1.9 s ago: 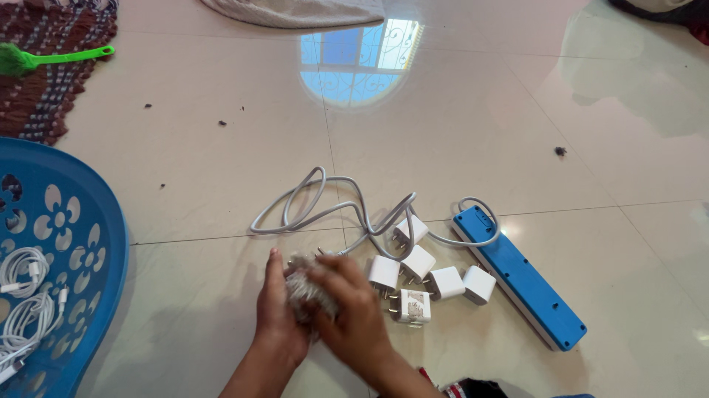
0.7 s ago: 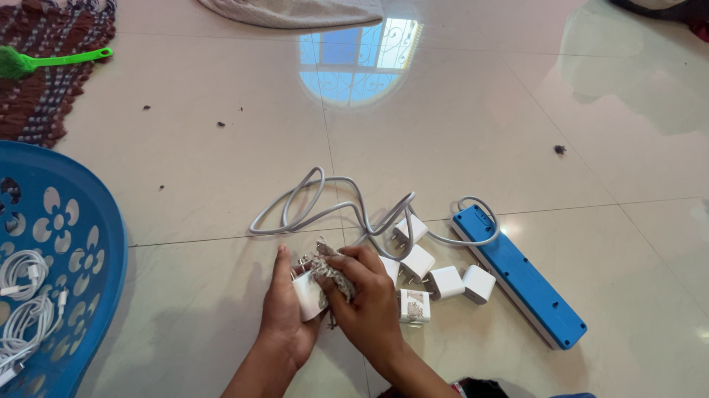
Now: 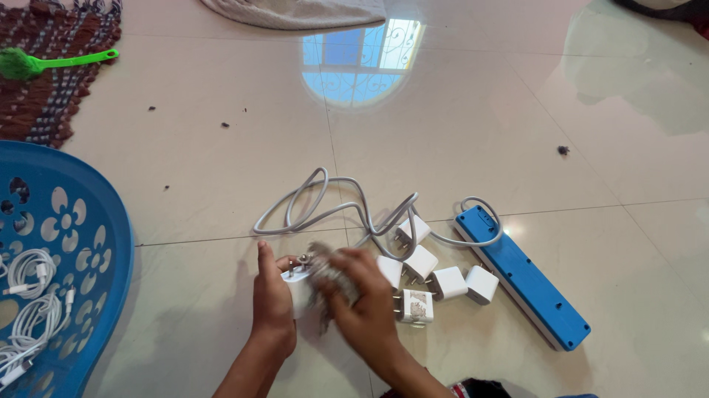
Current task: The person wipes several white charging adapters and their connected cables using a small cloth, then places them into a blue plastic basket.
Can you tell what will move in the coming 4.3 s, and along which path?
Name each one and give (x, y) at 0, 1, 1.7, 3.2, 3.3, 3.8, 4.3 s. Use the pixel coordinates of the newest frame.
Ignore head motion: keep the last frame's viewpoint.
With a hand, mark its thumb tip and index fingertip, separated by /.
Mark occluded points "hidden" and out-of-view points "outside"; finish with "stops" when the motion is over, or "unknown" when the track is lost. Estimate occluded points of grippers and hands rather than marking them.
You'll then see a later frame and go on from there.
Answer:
small grey cloth: (328, 282) (346, 280) (326, 302) (336, 297) (338, 299) (337, 299) (342, 287)
white charging adapter: (297, 292) (303, 292) hidden (313, 291) (313, 292) (308, 293) (304, 294)
left hand: (261, 245)/(307, 263) (269, 243)/(309, 278) (274, 249)/(307, 284) (285, 246)/(314, 283) (296, 252)/(317, 283) (304, 263)/(312, 285) (258, 249)/(310, 275)
right hand: (321, 281)/(329, 259) (341, 264)/(335, 241) (330, 306)/(310, 282) (339, 295)/(321, 274) (333, 290)/(322, 277) (330, 289)/(322, 281) (344, 270)/(342, 252)

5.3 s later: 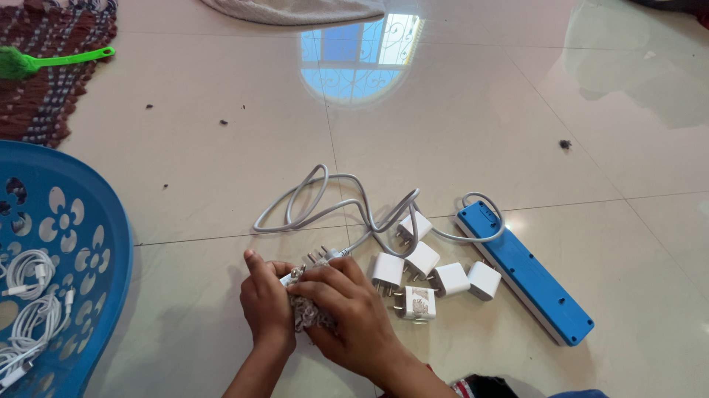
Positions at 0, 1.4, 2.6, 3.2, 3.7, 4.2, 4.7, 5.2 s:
small grey cloth: (310, 310) (347, 281) (335, 294) (346, 306) (340, 300) (344, 283) (331, 282) (338, 283)
white charging adapter: (288, 282) (314, 274) (301, 292) (309, 293) (303, 308) (302, 282) (310, 287) (310, 285)
left hand: (246, 252)/(296, 276) (301, 255)/(314, 252) (272, 248)/(298, 278) (288, 248)/(306, 277) (283, 254)/(306, 288) (285, 248)/(311, 270) (289, 252)/(316, 256) (281, 252)/(315, 256)
right hand: (312, 322)/(296, 289) (347, 268)/(343, 253) (327, 292)/(320, 278) (331, 283)/(335, 270) (330, 284)/(318, 279) (357, 256)/(348, 243) (332, 292)/(324, 262) (332, 289)/(328, 267)

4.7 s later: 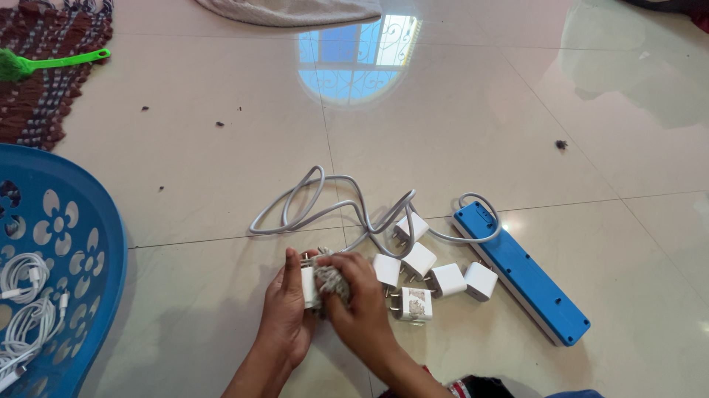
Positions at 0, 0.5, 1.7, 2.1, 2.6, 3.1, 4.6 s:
small grey cloth: (330, 282) (336, 282) (333, 276) (318, 277) (346, 263) (317, 277) (310, 279)
white charging adapter: (309, 286) (309, 284) (305, 276) (301, 274) (295, 271) hidden hidden
left hand: (288, 251)/(315, 255) (280, 251)/(314, 255) (284, 251)/(308, 262) (286, 255)/(312, 264) (279, 246)/(287, 253) (280, 246)/(301, 251) (267, 251)/(307, 263)
right hand: (331, 291)/(323, 261) (331, 289)/(326, 266) (326, 272)/(334, 250) (322, 294)/(321, 258) (344, 263)/(366, 227) (300, 299)/(320, 238) (303, 295)/(303, 259)

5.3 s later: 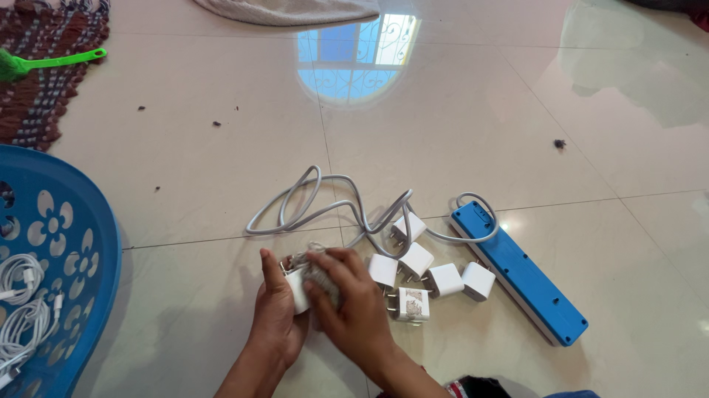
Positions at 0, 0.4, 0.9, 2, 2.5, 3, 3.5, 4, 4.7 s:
small grey cloth: (320, 280) (343, 268) (332, 278) (327, 283) (319, 281) (310, 284) (346, 268) (342, 260) (319, 277)
white charging adapter: (298, 291) (300, 278) (306, 288) (294, 286) (295, 291) (296, 278) (298, 264) (310, 263) (296, 290)
left hand: (261, 251)/(305, 255) (264, 246)/(300, 253) (279, 248)/(304, 262) (264, 253)/(296, 258) (269, 259)/(291, 264) (268, 261)/(303, 269) (262, 251)/(295, 256) (287, 252)/(313, 257) (276, 252)/(307, 260)
right hand: (310, 285)/(313, 253) (336, 261)/(352, 234) (323, 274)/(328, 250) (315, 274)/(316, 255) (304, 283)/(309, 261) (306, 302)/(310, 268) (350, 257)/(355, 240) (337, 263)/(347, 245) (317, 286)/(322, 258)

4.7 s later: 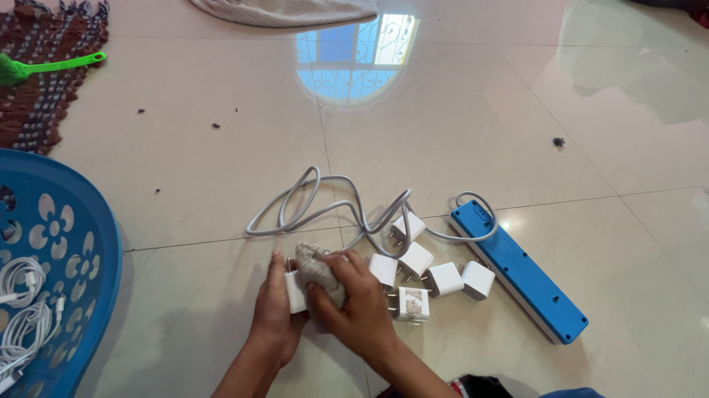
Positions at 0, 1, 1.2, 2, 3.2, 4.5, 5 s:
small grey cloth: (318, 279) (341, 279) (344, 278) (251, 275) (1, 388) (96, 297) (288, 271)
white charging adapter: (296, 292) (300, 305) (289, 288) (188, 278) outside outside outside
left hand: (276, 254)/(307, 261) (279, 251)/(315, 279) (265, 245)/(296, 263) (209, 249)/(215, 240) outside (69, 287)/(73, 283) (264, 260)/(263, 248)
right hand: (316, 287)/(322, 260) (334, 262)/(329, 255) (340, 258)/(335, 250) (226, 269)/(241, 240) outside (67, 279)/(79, 267) (270, 248)/(272, 239)

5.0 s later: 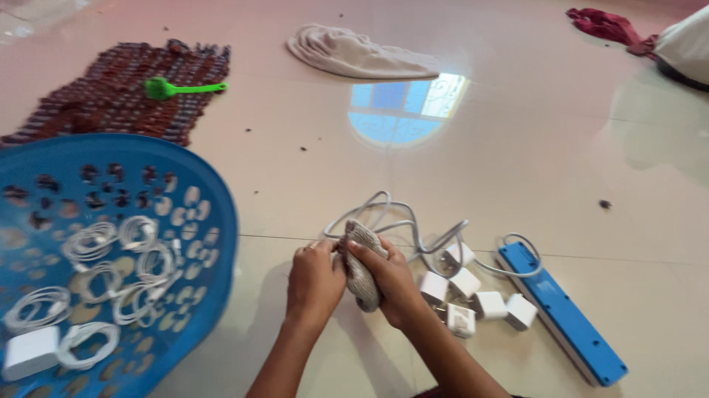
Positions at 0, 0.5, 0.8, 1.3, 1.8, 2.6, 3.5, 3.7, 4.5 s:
small grey cloth: (362, 265) (446, 278) (435, 277) (387, 294) (418, 279) (376, 281) (381, 280) (399, 284) (428, 263)
white charging adapter: (433, 286) (433, 286) (425, 291) (368, 306) (365, 297) hidden hidden (371, 292) (372, 287)
left hand: (340, 256)/(339, 247) (370, 283)/(370, 275) (368, 289)/(369, 284) (363, 295)/(358, 281) (370, 317)/(359, 292) (347, 259)/(382, 268) (346, 268)/(374, 272) (347, 266)/(376, 270) (343, 262)/(374, 269)
right hand: (353, 243)/(351, 238) (438, 263)/(437, 254) (430, 273)/(436, 269) (381, 294)/(382, 276) (416, 262)/(415, 258) (376, 299)/(380, 275) (380, 291)/(387, 274) (392, 273)/(399, 266) (418, 261)/(436, 250)

